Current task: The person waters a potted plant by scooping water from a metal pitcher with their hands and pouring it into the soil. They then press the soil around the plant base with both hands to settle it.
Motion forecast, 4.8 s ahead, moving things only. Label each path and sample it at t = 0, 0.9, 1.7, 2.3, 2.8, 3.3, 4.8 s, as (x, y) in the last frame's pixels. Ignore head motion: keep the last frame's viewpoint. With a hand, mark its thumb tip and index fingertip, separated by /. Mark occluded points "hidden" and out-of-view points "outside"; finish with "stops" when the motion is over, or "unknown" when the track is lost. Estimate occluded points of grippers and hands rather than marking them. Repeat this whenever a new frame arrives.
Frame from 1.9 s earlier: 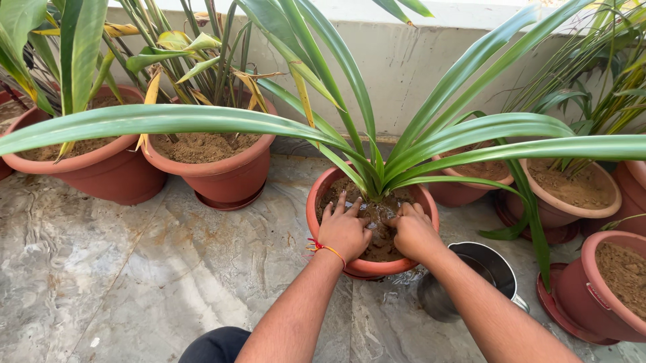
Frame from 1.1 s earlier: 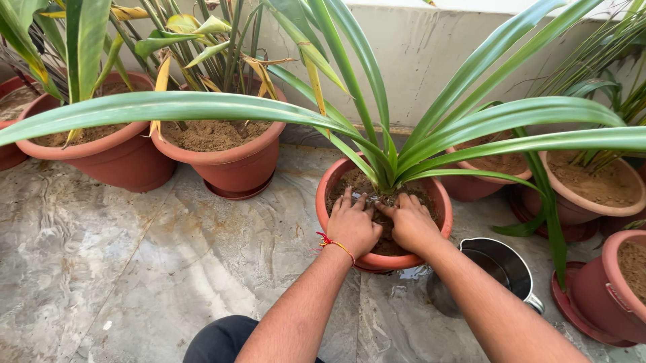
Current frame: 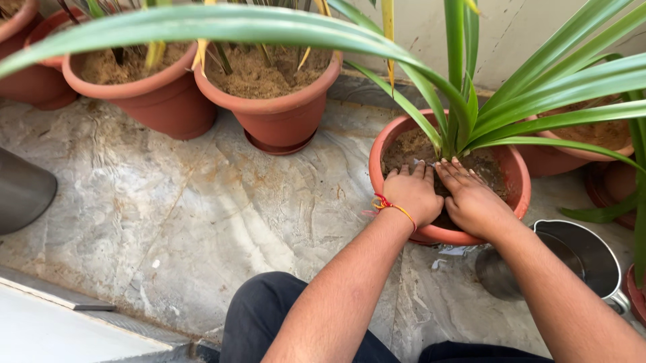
left hand: (439, 196)/(427, 164) (432, 187)/(426, 177) (429, 190)/(427, 193) (444, 197)/(428, 186) (443, 199)/(427, 171) (442, 191)/(416, 166) (430, 191)/(414, 164)
right hand: (450, 197)/(440, 164) (445, 196)/(436, 173) (447, 196)/(436, 174) (463, 203)/(458, 180) (461, 200)/(457, 178) (454, 196)/(454, 175) (454, 186)/(462, 161)

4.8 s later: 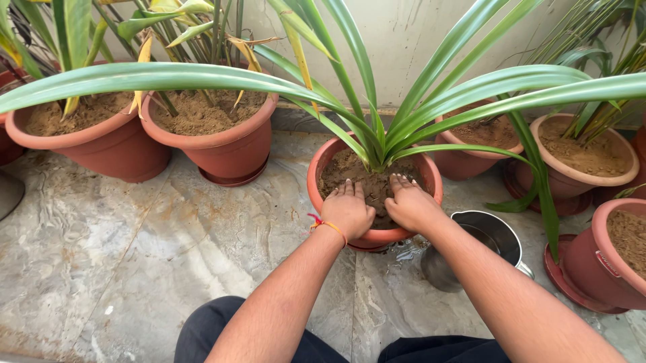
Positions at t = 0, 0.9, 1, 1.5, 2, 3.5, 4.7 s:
left hand: (369, 205)/(354, 182) (354, 175)/(360, 161) (353, 174)/(359, 164) (353, 189)/(358, 178) (345, 188)/(348, 170) (350, 202)/(336, 176) (348, 213)/(341, 182)
right hand: (389, 198)/(395, 174) (401, 179)/(397, 171) (403, 180)/(396, 173) (410, 187)/(400, 178) (384, 196)/(388, 180) (392, 196)/(380, 172) (355, 198)/(349, 171)

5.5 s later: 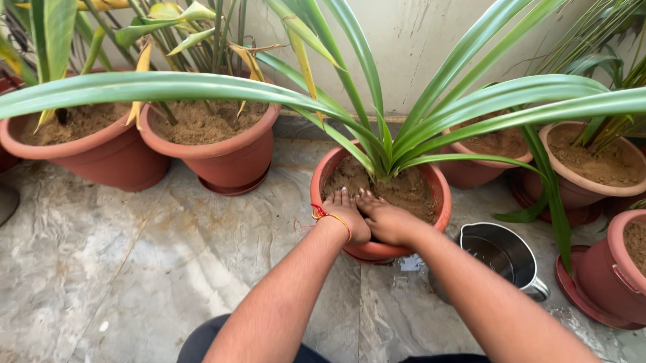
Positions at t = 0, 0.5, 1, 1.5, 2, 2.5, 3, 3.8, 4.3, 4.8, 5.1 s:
left hand: (364, 226)/(351, 195) (373, 240)/(348, 214) (351, 220)/(343, 193) (327, 190)/(325, 163) (326, 191)/(324, 164) (325, 193)/(323, 164) (355, 209)/(352, 194) (336, 191)/(340, 169) (330, 193)/(330, 166) stops
right hand: (362, 221)/(357, 200) (380, 230)/(374, 223) (376, 219)/(359, 191) (331, 204)/(331, 179) (331, 216)/(327, 191) (333, 199)/(338, 171) (472, 243)/(477, 244) (397, 164)/(406, 177) (351, 174)/(340, 171) (338, 213)/(335, 182) (338, 194)/(339, 167)

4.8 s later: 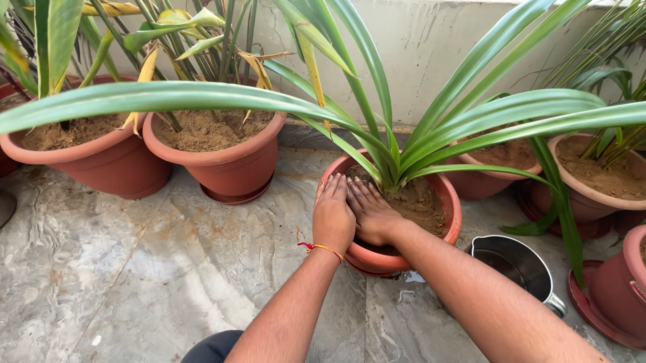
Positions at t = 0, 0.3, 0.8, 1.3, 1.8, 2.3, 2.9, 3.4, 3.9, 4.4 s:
left hand: (341, 196)/(342, 174) (343, 196)/(342, 175) (342, 198)/(342, 176) (342, 197)/(343, 176) (342, 197)/(343, 176) (348, 198)/(347, 176) (382, 231)/(353, 202) (416, 246)/(378, 209) (380, 225)/(370, 225) (393, 228)/(381, 220)
right hand: (348, 220)/(345, 188) (348, 201)/(350, 174) (346, 204)/(347, 177) (347, 213)/(344, 182) (347, 224)/(342, 196) (358, 221)/(360, 190) (415, 233)/(411, 204) (412, 234)/(408, 208) (420, 226)/(410, 195) (422, 223)/(404, 205)

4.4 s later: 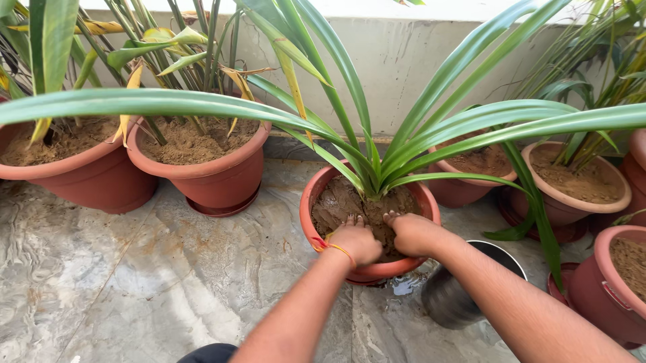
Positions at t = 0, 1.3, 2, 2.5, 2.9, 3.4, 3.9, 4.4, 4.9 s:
left hand: (376, 240)/(365, 233) (340, 217)/(346, 212) (380, 262)/(369, 234) (370, 245)/(360, 218) (373, 237)/(369, 211) (374, 238)/(366, 216) (376, 240)/(372, 223) (376, 238)/(368, 210) (378, 239)/(368, 212)
right hand: (404, 234)/(386, 218) (423, 224)/(396, 224) (403, 238)/(391, 244) (375, 248)/(376, 223) (381, 244)/(379, 216) (378, 243)/(373, 224) (382, 246)/(378, 233) (378, 245)/(376, 211) (379, 247)/(376, 215)

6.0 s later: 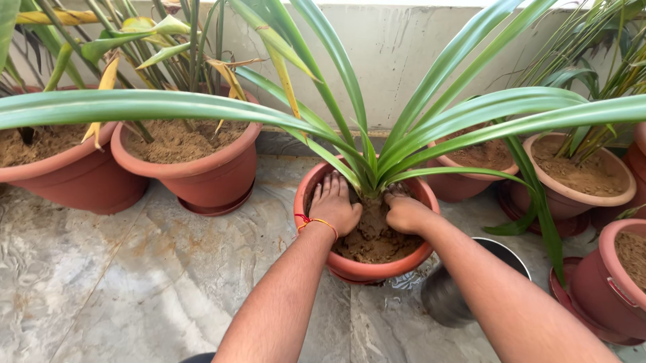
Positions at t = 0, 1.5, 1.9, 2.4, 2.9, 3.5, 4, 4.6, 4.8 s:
left hand: (358, 203)/(338, 172) (360, 211)/(354, 183) (359, 212)/(350, 188) (357, 229)/(334, 194) (371, 237)/(348, 202) (366, 231)/(352, 208) (365, 232)/(354, 207) (359, 231)/(357, 219) (361, 232)/(359, 222)
right hand: (392, 214)/(387, 200) (394, 202)/(389, 189) (401, 210)/(388, 193) (398, 231)/(399, 206) (390, 231)/(392, 206) (465, 262)/(469, 265) (460, 204)/(472, 216) (376, 171)/(389, 190) (385, 188)/(385, 207)

